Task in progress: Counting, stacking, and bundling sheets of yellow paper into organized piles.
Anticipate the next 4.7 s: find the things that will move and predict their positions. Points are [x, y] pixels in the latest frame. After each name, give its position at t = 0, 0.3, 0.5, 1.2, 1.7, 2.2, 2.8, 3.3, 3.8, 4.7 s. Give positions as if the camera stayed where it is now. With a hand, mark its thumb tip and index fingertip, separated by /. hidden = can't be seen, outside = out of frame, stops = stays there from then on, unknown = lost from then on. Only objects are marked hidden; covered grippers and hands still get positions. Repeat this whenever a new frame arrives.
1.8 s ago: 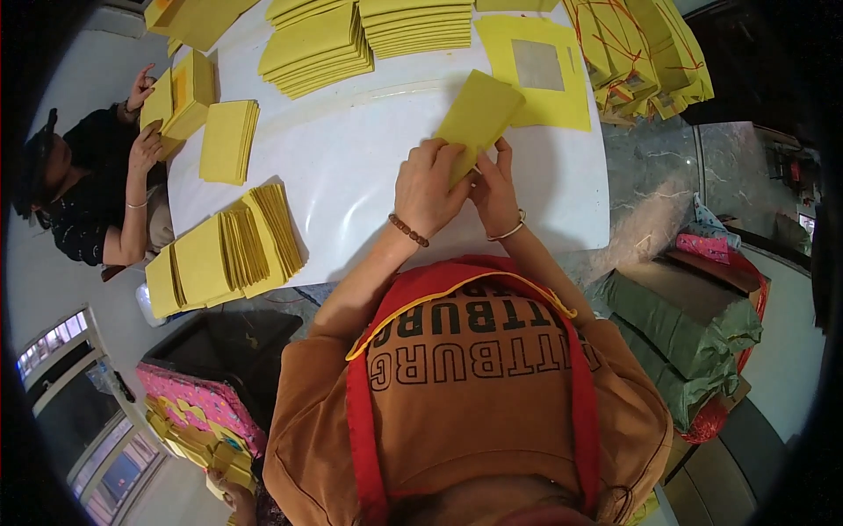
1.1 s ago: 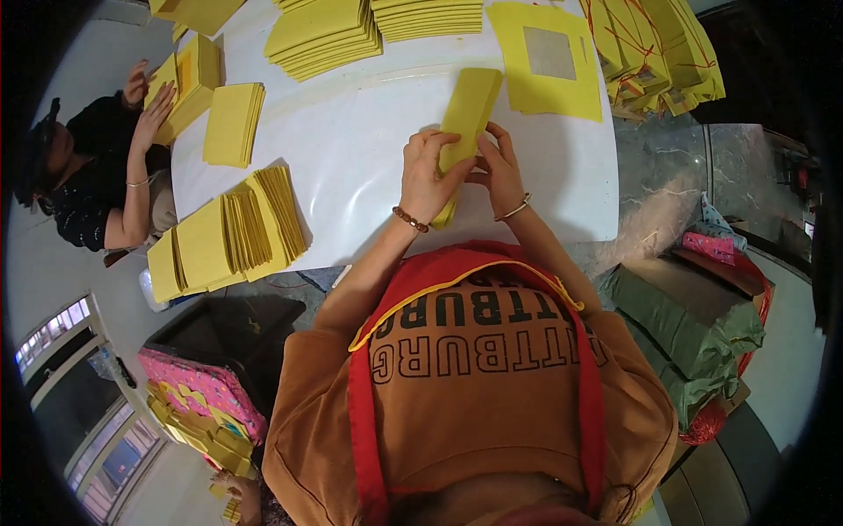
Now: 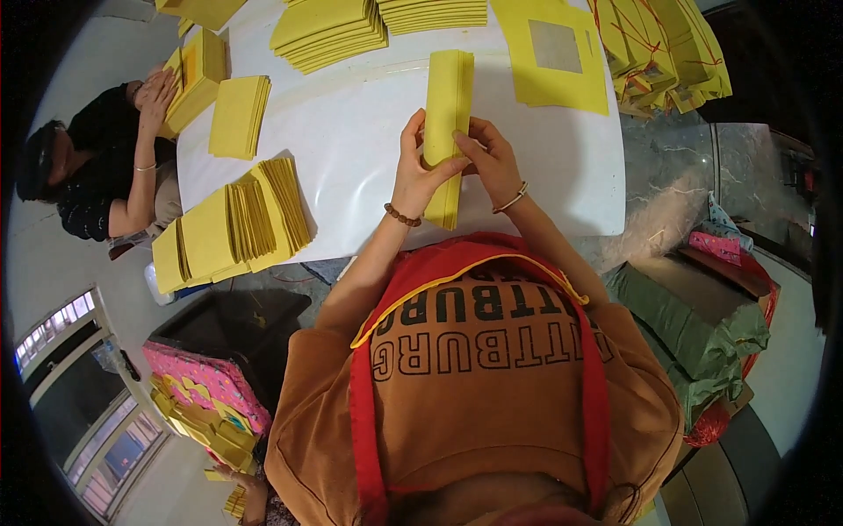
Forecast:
left hand: [464, 163]/[422, 112] [462, 161]/[421, 112] [462, 163]/[425, 113] [432, 153]/[430, 124] [444, 152]/[428, 111] [440, 154]/[419, 107] [463, 165]/[435, 117] [438, 157]/[439, 118] [461, 165]/[437, 111] [437, 143]/[425, 109]

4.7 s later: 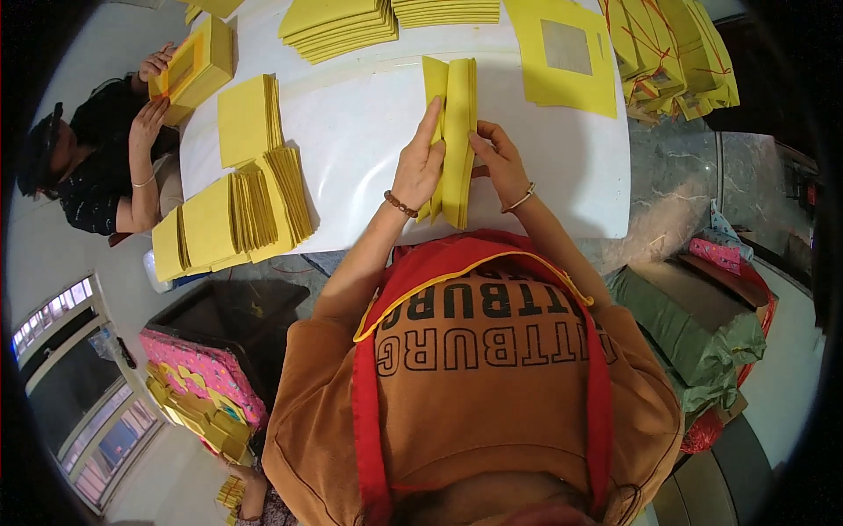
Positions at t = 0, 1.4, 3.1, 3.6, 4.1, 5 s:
left hand: [443, 139]/[433, 104] [471, 164]/[448, 108] [464, 158]/[456, 116] [465, 156]/[453, 113] [445, 144]/[440, 109] [433, 147]/[434, 110]

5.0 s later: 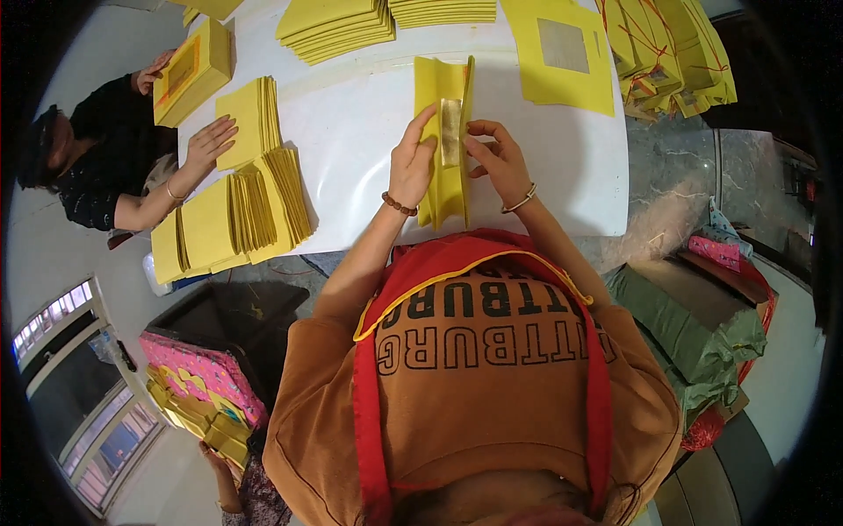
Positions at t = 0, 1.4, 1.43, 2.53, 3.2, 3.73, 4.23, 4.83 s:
folded sheaf of yellow paper: [444, 139] [466, 166] [467, 164] [482, 155] [488, 129] [466, 127] [463, 170] [468, 138]
left hand: [431, 147]/[432, 110] [429, 154]/[426, 147] [430, 160]/[428, 153] [418, 176]/[440, 158] [447, 95]/[452, 73] [411, 117]/[414, 106] [426, 185]/[428, 179] [426, 156]/[421, 149]
right hand: [469, 140]/[469, 126] [499, 173]/[497, 170] [498, 178]/[496, 175] [523, 162]/[523, 152] [545, 86]/[514, 69] [514, 125]/[509, 114] [502, 189]/[496, 181] [501, 157]/[509, 143]

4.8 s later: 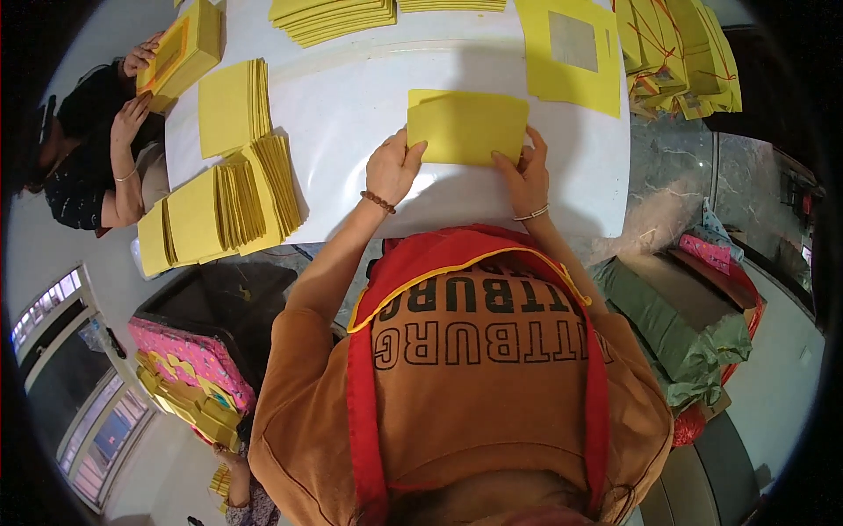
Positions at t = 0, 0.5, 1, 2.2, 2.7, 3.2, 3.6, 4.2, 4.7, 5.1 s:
folded sheaf of yellow paper: [468, 129] [463, 128] [461, 127] [462, 122] [466, 125] outside outside hidden hidden hidden
stack of folded yellow paper: [332, 14] [332, 14] [332, 14] [332, 14] [332, 14] [332, 14] [332, 14] [334, 2] [335, 17] [401, 51]
left hand: [423, 146]/[417, 138] [424, 135]/[404, 112] [431, 130]/[425, 105] [453, 159]/[463, 125] [454, 154]/[471, 128] outside [320, 18]/outside [309, 11]/[313, 22] [304, 28]/[300, 26] [361, 87]/[317, 29]
right hand: [501, 151]/[509, 137] [495, 146]/[506, 127] [494, 145]/[503, 127] [456, 161]/[462, 129] [513, 119]/[516, 90] [487, 64]/[477, 53] outside/[391, 7] [367, 2]/[386, 12] [380, 33]/[413, 15] [456, 92]/[459, 41]

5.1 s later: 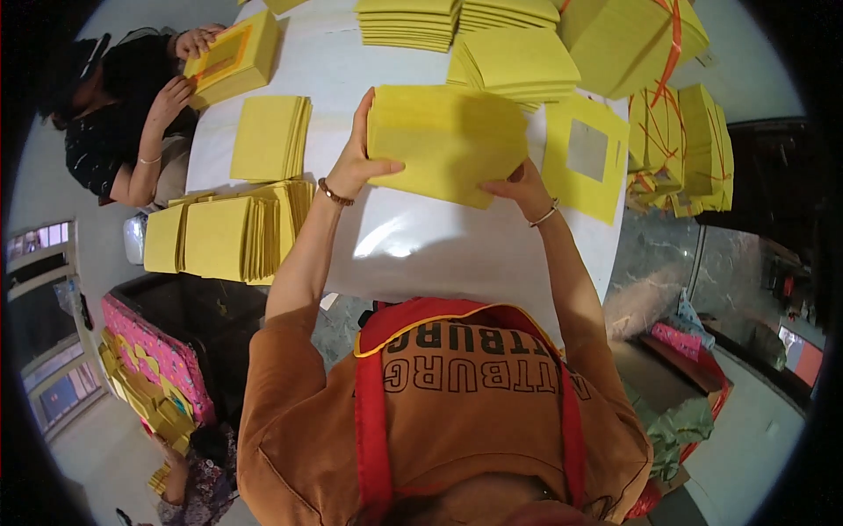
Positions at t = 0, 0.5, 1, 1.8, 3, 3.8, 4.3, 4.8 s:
stack of folded yellow paper: [445, 143] [455, 176] [457, 169] [460, 161] [459, 174] [450, 207] [494, 222] [514, 237]
left hand: [401, 166]/[375, 94] [427, 214]/[389, 140] [426, 207]/[419, 159] [349, 144]/[380, 128] [377, 183]/[376, 145] [423, 195]/[422, 157] [480, 206]/[453, 146] [485, 210]/[487, 170]
right hand: [481, 189]/[492, 137] [475, 224]/[509, 148] [470, 211]/[491, 156] [492, 170]/[475, 162] [473, 197]/[474, 171] [498, 206]/[484, 165] [524, 210]/[501, 191] [530, 216]/[504, 196]

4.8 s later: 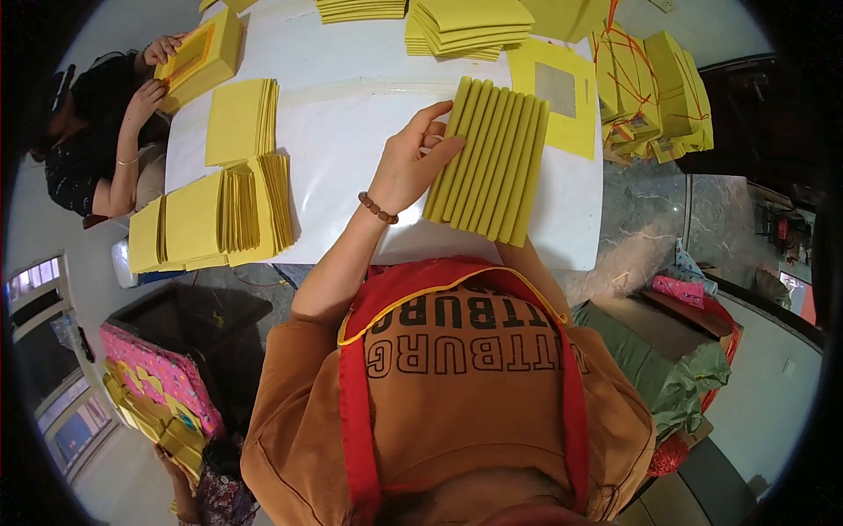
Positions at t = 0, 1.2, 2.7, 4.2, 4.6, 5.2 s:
stack of folded yellow paper: [487, 160] [476, 165] [422, 154] [356, 33] [352, 31] [351, 27]
left hand: [454, 142]/[450, 105] [461, 157]/[460, 129] [406, 154]/[387, 120] [355, 30]/[335, 72] [343, 18]/[326, 67] [416, 38]/[433, 47]
right hand: [506, 159]/[476, 143] [498, 157]/[468, 142] [440, 139]/[435, 128] [521, 9]/[510, 26] [503, 15]/[503, 27] [509, 17]/[509, 27]

